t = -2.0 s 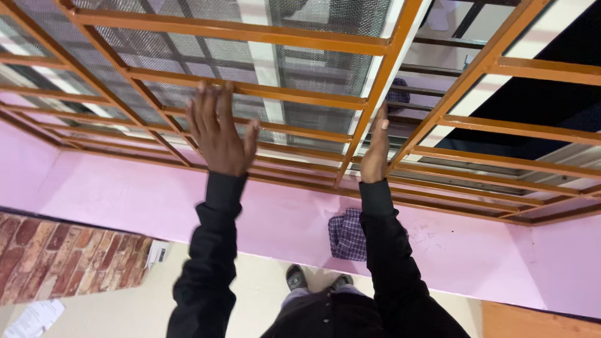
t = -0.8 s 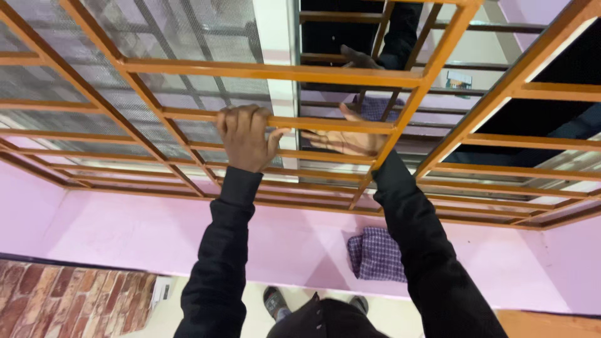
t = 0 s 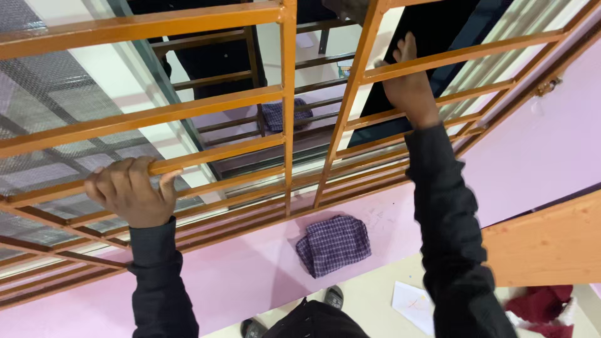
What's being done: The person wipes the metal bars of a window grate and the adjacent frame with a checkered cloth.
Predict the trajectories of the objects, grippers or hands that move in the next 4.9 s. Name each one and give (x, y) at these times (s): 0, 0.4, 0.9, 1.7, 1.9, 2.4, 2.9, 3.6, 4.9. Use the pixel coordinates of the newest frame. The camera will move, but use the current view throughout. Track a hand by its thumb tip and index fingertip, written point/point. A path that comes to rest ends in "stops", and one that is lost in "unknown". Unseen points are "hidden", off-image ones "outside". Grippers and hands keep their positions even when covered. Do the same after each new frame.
white-framed sliding glass pane: (263, 84) (252, 65) (217, 89) (195, 97) (195, 97) (188, 87) (178, 80) (186, 92) (186, 92)
left hand: (173, 177)/(148, 162) (173, 176)/(150, 167) (180, 169)/(159, 163) (194, 164)/(166, 157) (196, 165)/(169, 156) (191, 169)/(164, 157) (193, 168)/(169, 157) (198, 158)/(172, 152) (209, 164)/(183, 150)
right hand: (379, 58)/(406, 31) (351, 53)/(379, 44) (299, 86)/(290, 53) (250, 154)/(253, 117) (211, 115)/(244, 59) (192, 127)/(198, 62) (174, 140)/(195, 79) (186, 136)/(209, 85) (193, 143)/(201, 109)

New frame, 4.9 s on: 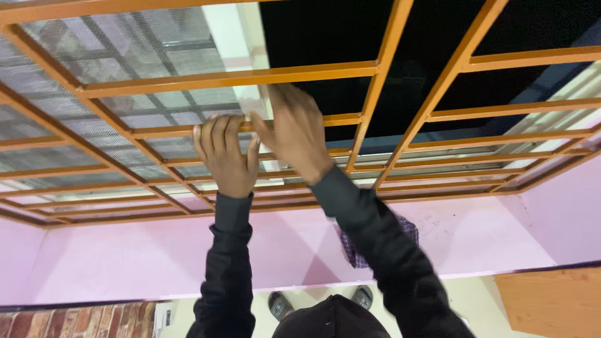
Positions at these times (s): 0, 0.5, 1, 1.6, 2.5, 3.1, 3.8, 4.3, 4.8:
purple checkered cloth: (376, 242) (376, 242) (376, 242) (365, 247) outside outside (265, 311) (242, 304) (204, 287)
left hand: (262, 137)/(242, 120) (327, 287)/(331, 283) (369, 263)/(372, 258) (343, 253)/(336, 253) outside outside (260, 335)/(250, 320) (215, 324)/(210, 310) (178, 322)/(174, 307)
right hand: (252, 114)/(267, 83) (393, 296)/(394, 287) (405, 287)/(404, 277) (425, 297)/(421, 288) outside outside (295, 312)/(290, 299) (267, 299)/(261, 284) (236, 307)/(228, 292)

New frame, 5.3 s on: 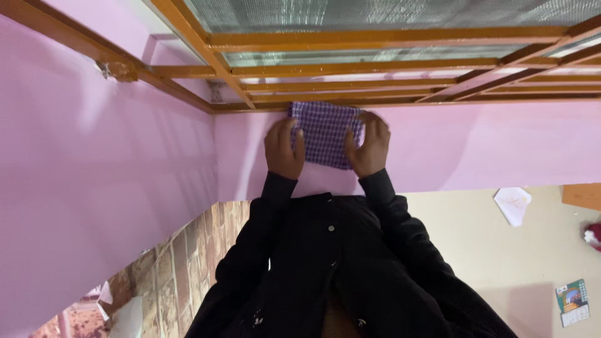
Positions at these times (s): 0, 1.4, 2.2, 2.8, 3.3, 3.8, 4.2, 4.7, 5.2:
purple checkered cloth: (326, 134) (358, 123) (357, 121) (349, 118) (351, 126) (346, 124) (344, 124) (349, 116) (352, 126)
left hand: (297, 129)/(289, 120) (349, 135)/(348, 114) (354, 130)/(350, 108) (344, 118)/(342, 107) (353, 117)/(347, 99) (341, 121)/(335, 110) (340, 122)/(337, 106) (349, 127)/(343, 106) (347, 131)/(345, 114)
right hand: (348, 130)/(358, 116) (370, 131)/(368, 122) (356, 131)/(370, 103) (347, 123)/(357, 94) (339, 128)/(361, 92) (342, 123)/(357, 99) (337, 133)/(354, 108) (346, 127)/(359, 99) (351, 132)/(360, 107)

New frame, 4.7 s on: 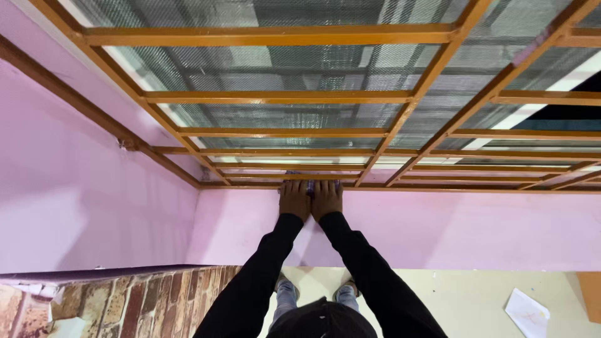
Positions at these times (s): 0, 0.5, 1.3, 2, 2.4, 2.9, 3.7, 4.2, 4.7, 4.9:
purple checkered cloth: (310, 187) (313, 195) (313, 195) (309, 190) (291, 182) (302, 183) (320, 195) (280, 190) (263, 183) (268, 182)
left hand: (309, 195)/(305, 178) (308, 199)/(306, 185) (309, 196)/(306, 180) (306, 200)/(303, 184) (288, 191)/(282, 172) (297, 189)/(294, 171) (312, 193)/(316, 178) (270, 191)/(276, 173) (257, 190)/(256, 170) (261, 189)/(262, 169)
right hand: (308, 196)/(318, 175) (312, 200)/(319, 181) (313, 198)/(323, 177) (306, 200)/(317, 179) (289, 192)/(300, 171) (305, 194)/(311, 175) (325, 195)/(330, 175) (288, 189)/(290, 170) (269, 189)/(271, 171) (274, 192)/(275, 172)

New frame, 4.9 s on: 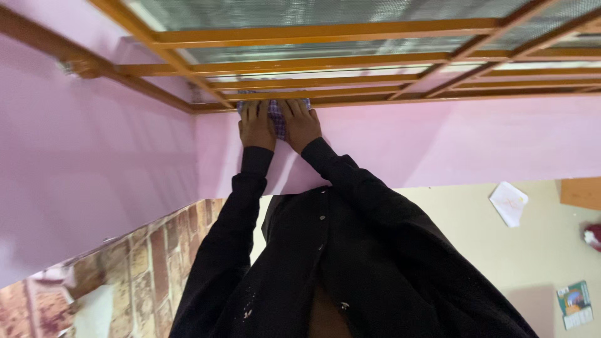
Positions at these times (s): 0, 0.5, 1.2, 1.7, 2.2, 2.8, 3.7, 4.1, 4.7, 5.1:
purple checkered cloth: (275, 113) (330, 117) (372, 122) (397, 104) (389, 100) (400, 119) (323, 92) (266, 101) (331, 92) (367, 90)
left hand: (269, 122)/(267, 98) (322, 121)/(322, 103) (354, 134)/(364, 120) (386, 108)/(388, 90) (379, 104)/(381, 90) (381, 135)/(389, 112) (306, 113)/(308, 82) (259, 114)/(250, 89) (323, 108)/(314, 85) (359, 104)/(358, 80)
right hand: (283, 123)/(282, 100) (340, 123)/(336, 102) (387, 131)/(382, 118) (406, 110)/(411, 91) (396, 108)/(403, 85) (407, 126)/(413, 115) (331, 109)/(332, 78) (277, 119)/(270, 85) (346, 105)/(342, 82) (371, 102)/(378, 76)

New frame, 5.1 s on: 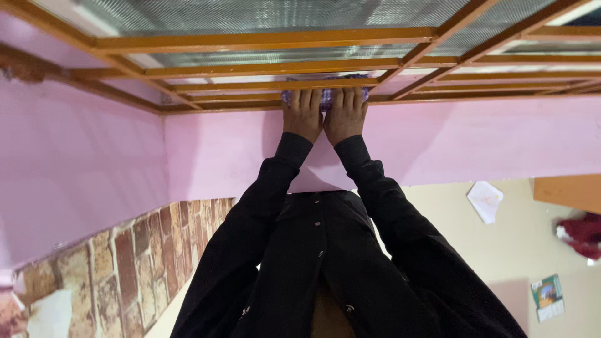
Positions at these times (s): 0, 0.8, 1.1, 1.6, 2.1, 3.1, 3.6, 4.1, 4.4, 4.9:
purple checkered cloth: (326, 95) (228, 104) (231, 99) (315, 107) (298, 110) (295, 79) (255, 82) (213, 80) (251, 83) (324, 85)
left hand: (318, 108)/(316, 84) (220, 117)/(216, 98) (231, 110)/(215, 87) (306, 122)/(302, 99) (279, 133)/(289, 115) (285, 87)/(285, 64) (238, 90)/(241, 64) (211, 82)/(197, 63) (252, 90)/(237, 67) (321, 98)/(316, 73)
right hand: (330, 107)/(337, 81) (236, 114)/(244, 93) (247, 116)/(241, 92) (319, 123)/(326, 103) (316, 128)/(307, 107) (307, 89)/(308, 63) (264, 90)/(268, 68) (221, 94)/(218, 65) (258, 99)/(257, 70) (328, 101)/(334, 75)

